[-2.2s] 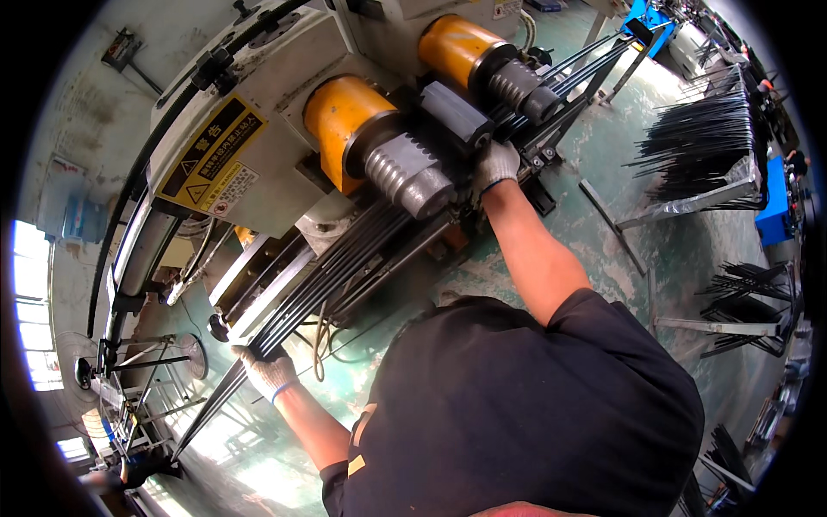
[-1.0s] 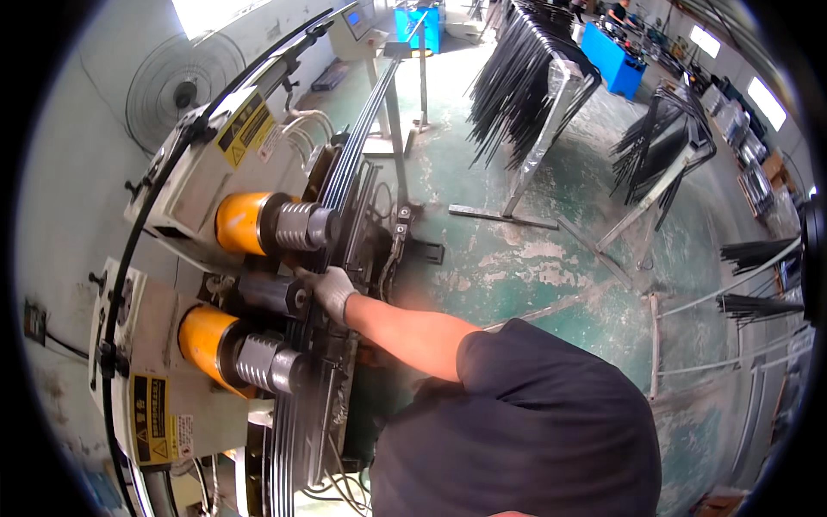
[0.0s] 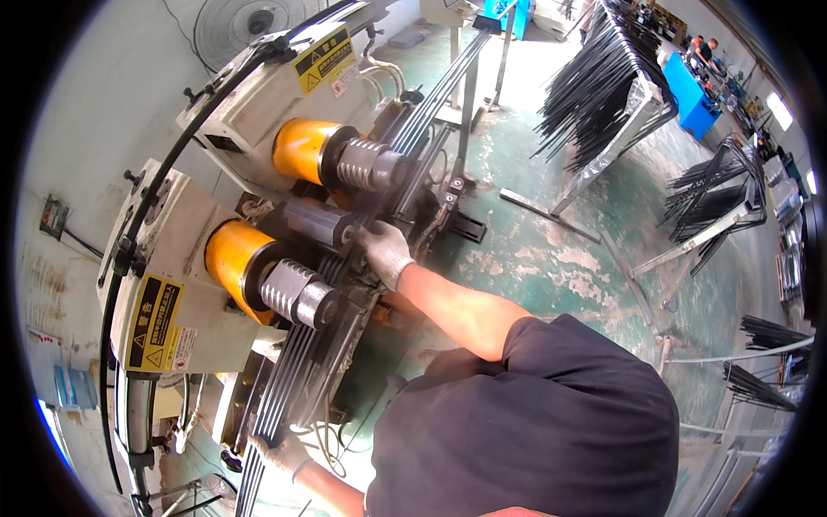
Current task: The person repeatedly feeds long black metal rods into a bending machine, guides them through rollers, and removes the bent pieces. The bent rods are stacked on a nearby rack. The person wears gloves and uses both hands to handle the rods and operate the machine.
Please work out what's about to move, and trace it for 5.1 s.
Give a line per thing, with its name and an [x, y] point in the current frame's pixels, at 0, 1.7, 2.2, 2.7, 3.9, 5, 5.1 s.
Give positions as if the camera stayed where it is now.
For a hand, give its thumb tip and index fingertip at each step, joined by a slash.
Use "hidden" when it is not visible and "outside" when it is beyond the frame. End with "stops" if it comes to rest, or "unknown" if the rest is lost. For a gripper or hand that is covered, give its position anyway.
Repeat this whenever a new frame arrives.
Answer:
bundle of black metal rods: [354, 233] [285, 346] [283, 355] [341, 278] [409, 233] [351, 232] [352, 230]
left hand: [248, 440]/[248, 425] outside outside outside [313, 452]/[316, 443] [247, 500]/[249, 489] [246, 501]/[248, 492]
right hand: [354, 227]/[353, 233] [471, 286]/[464, 273] [457, 328]/[453, 316] [436, 316]/[433, 322] [423, 301]/[430, 300] [376, 224]/[370, 224] [372, 220]/[366, 222]

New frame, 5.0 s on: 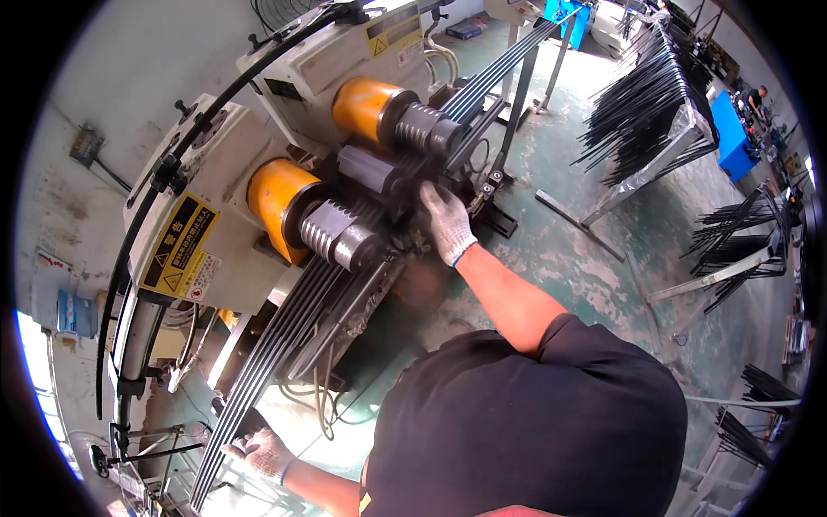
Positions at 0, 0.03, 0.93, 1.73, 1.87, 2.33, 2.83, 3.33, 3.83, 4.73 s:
bundle of black metal rods: [403, 189] [404, 187] [409, 187] [415, 192] [413, 192] [411, 190] [411, 189] [409, 189] [409, 195] [429, 198]
left hand: [229, 438]/[234, 427] [228, 438]/[233, 430] [72, 241]/[81, 239] [195, 76]/[178, 97] [196, 79]/[177, 100] [193, 90]/[185, 91] [188, 85]/[170, 107] [135, 140]/[153, 123] [119, 189]/[142, 153] [117, 234]/[120, 168]
right hand: [429, 185]/[422, 186] [426, 181]/[418, 184] [389, 171]/[395, 158] [395, 166]/[397, 152] [396, 163]/[398, 153] [396, 163]/[395, 156] [396, 163]/[395, 155] [396, 177]/[394, 172] [397, 175]/[390, 171] [413, 176]/[409, 172]

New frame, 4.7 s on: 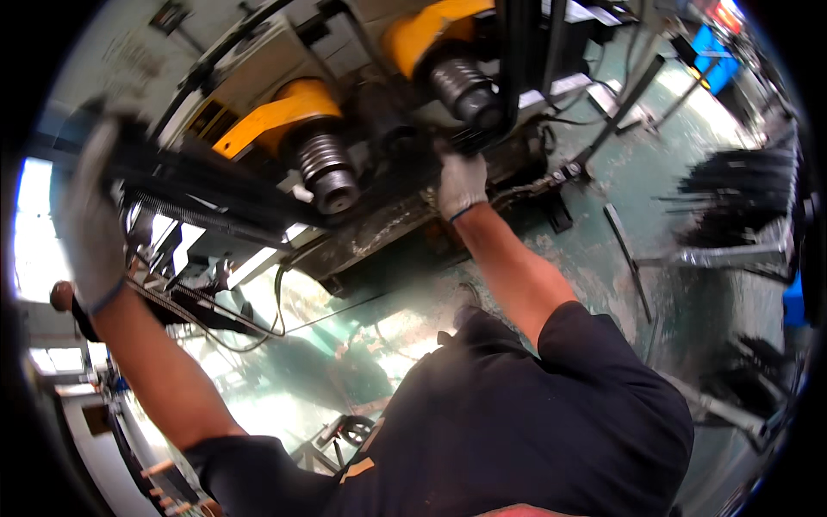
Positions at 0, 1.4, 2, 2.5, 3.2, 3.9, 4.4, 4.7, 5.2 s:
bundle of black metal rods: [420, 168] [758, 435] hidden hidden hidden hidden hidden hidden hidden
bundle of black metal rods: hidden hidden hidden hidden hidden outside outside outside [426, 431]
left hand: [111, 158]/[112, 114] [669, 425]/[670, 413] [632, 443]/[625, 433] [487, 510]/[482, 502] outside outside outside outside [343, 478]/[340, 467]
right hand: [438, 133]/[439, 127] [763, 428]/[763, 432] [718, 414]/[721, 416] [483, 505]/[474, 496] outside outside [570, 473]/[568, 469] [577, 370]/[593, 369] [549, 320]/[528, 308]

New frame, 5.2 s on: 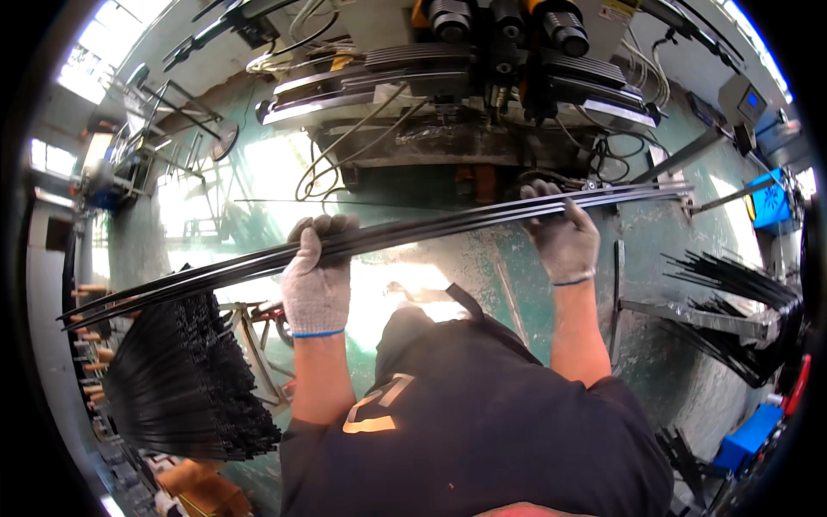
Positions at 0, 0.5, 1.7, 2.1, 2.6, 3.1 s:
bundle of black metal rods: [420, 230] [444, 91] [515, 67] [512, 70] [524, 90] [458, 48]
left hand: [305, 233]/[310, 220] [215, 109]/[227, 98] [298, 76]/[311, 71] [320, 71]/[332, 67] [300, 81]/[308, 76] [263, 86]/[279, 79]
right hand: [567, 203]/[553, 186] [577, 106]/[571, 105] [512, 61]/[533, 64] [537, 68]/[534, 71] [553, 123]/[547, 125] [513, 148]/[515, 149]

